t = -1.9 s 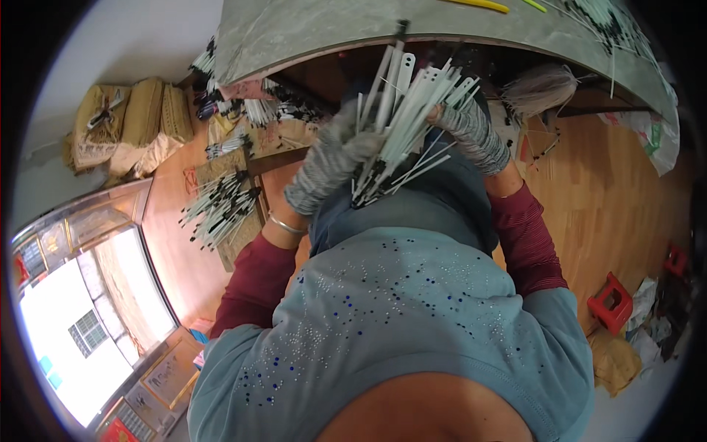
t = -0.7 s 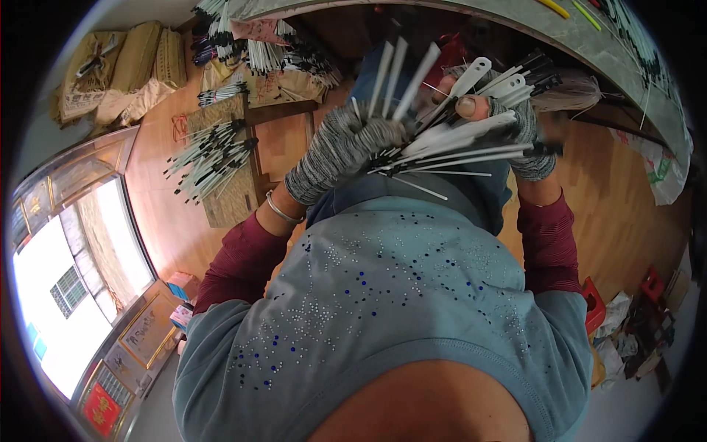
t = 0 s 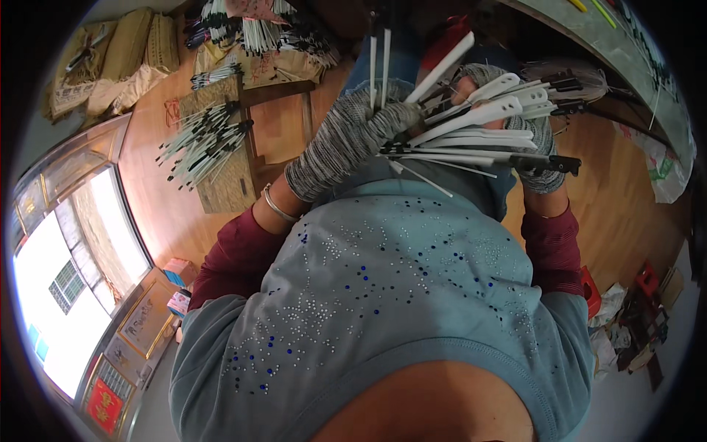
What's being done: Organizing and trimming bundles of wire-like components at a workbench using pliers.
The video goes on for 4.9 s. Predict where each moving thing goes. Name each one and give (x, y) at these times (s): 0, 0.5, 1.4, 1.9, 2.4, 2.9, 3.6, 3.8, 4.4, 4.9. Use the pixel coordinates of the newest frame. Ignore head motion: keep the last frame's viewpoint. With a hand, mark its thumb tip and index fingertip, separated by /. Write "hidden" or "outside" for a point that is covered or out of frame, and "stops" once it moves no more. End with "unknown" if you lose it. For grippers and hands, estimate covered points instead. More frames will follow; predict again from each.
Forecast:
bundle of white ribs with black tips: (453, 127) (439, 109) (444, 125) (445, 127) (431, 80) (377, 66) (341, 88) (338, 90) (357, 119) (362, 135)
left hand: (418, 135)/(424, 123) (418, 115)/(423, 113) (401, 112)/(405, 125) (406, 133)/(410, 128) (428, 102)/(426, 63) (361, 63)/(369, 44) (312, 64)/(334, 34) (318, 70)/(333, 33) (329, 126)/(353, 106) (359, 147)/(362, 122)
right hand: (516, 113)/(474, 80) (481, 124)/(456, 87) (478, 125)/(456, 97) (470, 129)/(461, 99) (448, 90)/(441, 67) (468, 46)/(427, 22) (420, 90)/(400, 82) (409, 87)/(400, 79) (407, 103)/(407, 100) (395, 122)/(404, 112)

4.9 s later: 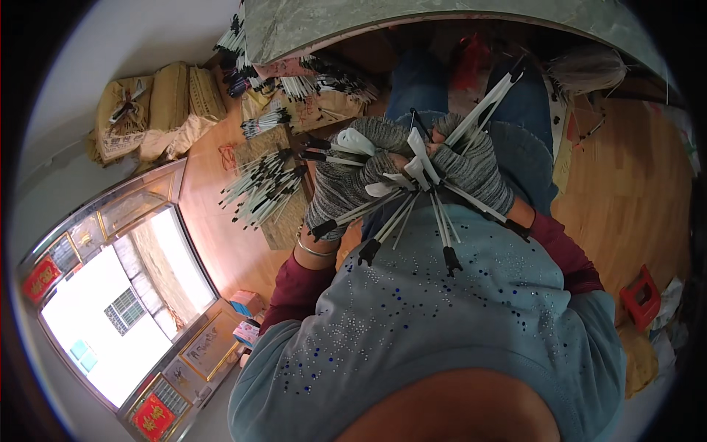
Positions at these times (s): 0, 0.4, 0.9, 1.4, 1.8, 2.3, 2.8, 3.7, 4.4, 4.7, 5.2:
bundle of white ribs with black tips: (411, 171) (403, 165) (373, 120) (359, 112) (360, 109) (358, 105) (352, 110) (368, 119) (406, 113) (404, 110) (433, 130)
thin white hinged rib: hidden hidden hidden hidden hidden (418, 60) (402, 59) (469, 38) hidden hidden hidden
left hand: (411, 182)/(410, 161) (381, 166)/(368, 135) (353, 120)/(359, 106) (337, 114)/(339, 100) (345, 108)/(344, 92) (345, 116)/(340, 97) (342, 109)/(341, 94) (357, 114)/(362, 95) (397, 94)/(406, 82) (391, 88)/(403, 76) (444, 152)/(444, 129)
right hand: (436, 156)/(443, 145) (433, 156)/(440, 145) (450, 128)/(437, 113) (433, 150)/(426, 140) (440, 139)/(436, 130) (447, 131)/(444, 124) (424, 130)/(424, 124) (523, 91)/(522, 70) (522, 132)/(463, 56) (442, 167)/(432, 100) (447, 151)/(445, 128)

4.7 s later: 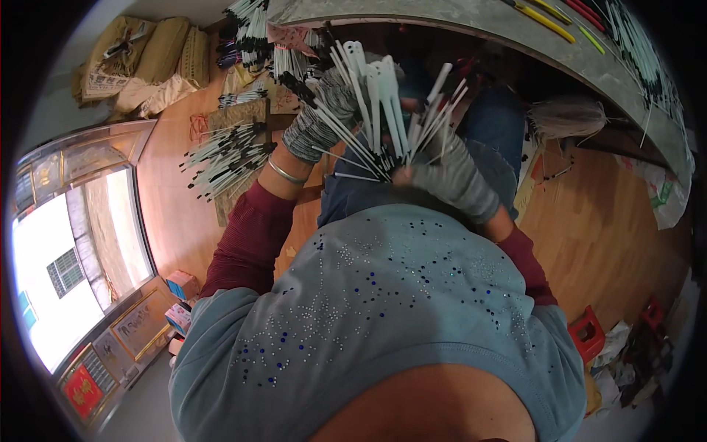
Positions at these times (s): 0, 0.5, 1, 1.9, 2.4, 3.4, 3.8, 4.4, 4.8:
bundle of white ribs with black tips: (387, 119) (410, 144) (408, 151) (413, 114) (404, 143) (375, 171) (373, 169) (381, 168) (400, 157)
left hand: (381, 96)/(395, 88) (417, 164)/(421, 143) (425, 161)/(422, 147) (400, 95)/(413, 86) (355, 83)/(419, 96) outside unknown
right hand: (411, 180)/(415, 116) (418, 167)/(421, 145) (415, 174)/(419, 148) (438, 125)/(429, 115) (409, 162)/(412, 142) (395, 155)/(399, 144) (380, 156)/(380, 149) (382, 191)/(370, 173) (408, 168)/(402, 163)

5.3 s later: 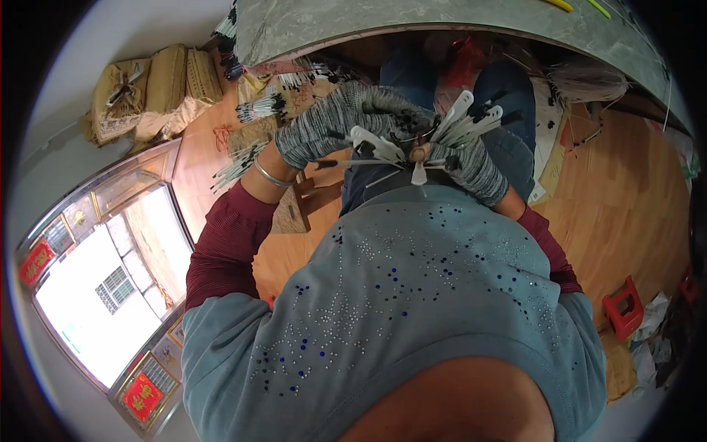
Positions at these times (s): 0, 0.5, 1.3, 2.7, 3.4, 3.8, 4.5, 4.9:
bundle of white ribs with black tips: (422, 146) (426, 137) (425, 117) (443, 144) (446, 150) (449, 145) (442, 111) (440, 115)
black plastic ring hub: (408, 118) (416, 114) (424, 95) (436, 127) (445, 138) (446, 137) hidden hidden
left hand: (402, 149)/(431, 130) (407, 150)/(435, 112) (419, 122)/(418, 97) (441, 154)/(440, 133) (454, 171)/(459, 146) (448, 163)/(447, 134) (454, 125)/(436, 71) (434, 129)/(432, 79)
right hand: (428, 160)/(426, 150) (429, 159)/(431, 136) (434, 137)/(435, 124) (460, 154)/(451, 132) (463, 150)/(464, 111) (465, 145)/(445, 116) (449, 124)/(454, 98) (460, 126)/(457, 106)

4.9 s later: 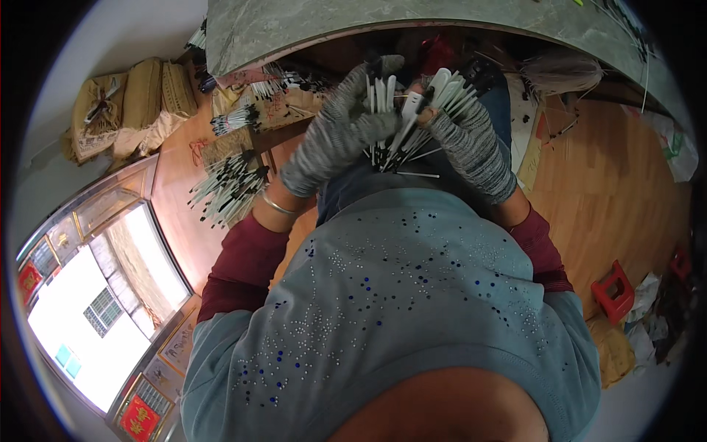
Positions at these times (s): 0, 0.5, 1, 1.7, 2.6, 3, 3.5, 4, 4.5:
bundle of white ribs with black tips: (411, 114) (429, 121) (439, 128) (438, 167) (427, 123) (452, 96) (456, 90) (425, 97) (402, 88)
black plastic ring hub: hidden (423, 113) (430, 123) (431, 152) hidden hidden hidden hidden hidden
left hand: (404, 129)/(401, 77) (423, 150)/(421, 106) (428, 150)/(409, 92) (410, 171)/(412, 160) (401, 112)/(413, 95) (450, 171)/(445, 124) (455, 146)/(448, 101) (429, 110)/(427, 80) (427, 92)/(420, 73)
right hand: (432, 124)/(428, 104) (451, 127)/(438, 110) (433, 151)/(427, 128) (424, 187)/(431, 161) (439, 135)/(434, 115) (455, 111)/(451, 93) (458, 103)/(454, 97) (467, 137)/(455, 103) (431, 107)/(433, 88)

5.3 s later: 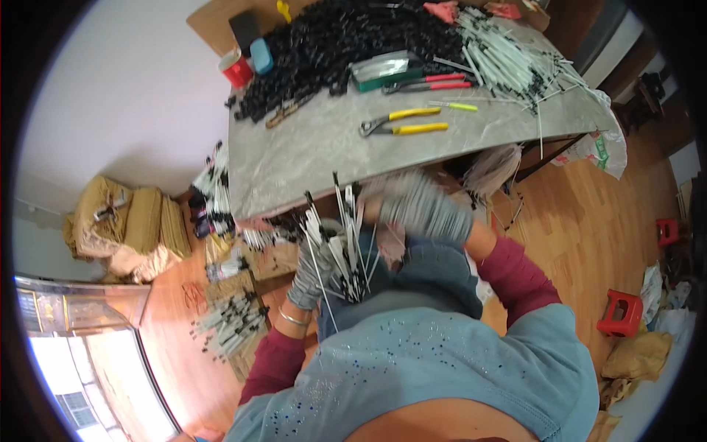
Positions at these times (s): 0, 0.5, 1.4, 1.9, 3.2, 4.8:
bundle of white ribs with black tips: (340, 252) (336, 267) (361, 267) (353, 270) (378, 264) (370, 259)
yellow-handled pliers: (400, 123) (401, 118) (395, 249) (396, 260) (422, 274) (416, 262)
black plastic ring hub: hidden hidden (355, 258) (350, 263) (376, 254) (369, 253)
left hand: (341, 247)/(346, 248) (355, 276)/(349, 264) (385, 280)/(380, 263) (371, 282)/(363, 260) (401, 280)/(390, 252) (399, 275)/(384, 250)
right hand: (386, 226)/(379, 215) (426, 131)/(432, 118) (444, 243)/(419, 230) (418, 266)/(413, 249) (440, 292)/(432, 279) (438, 293)/(425, 257)

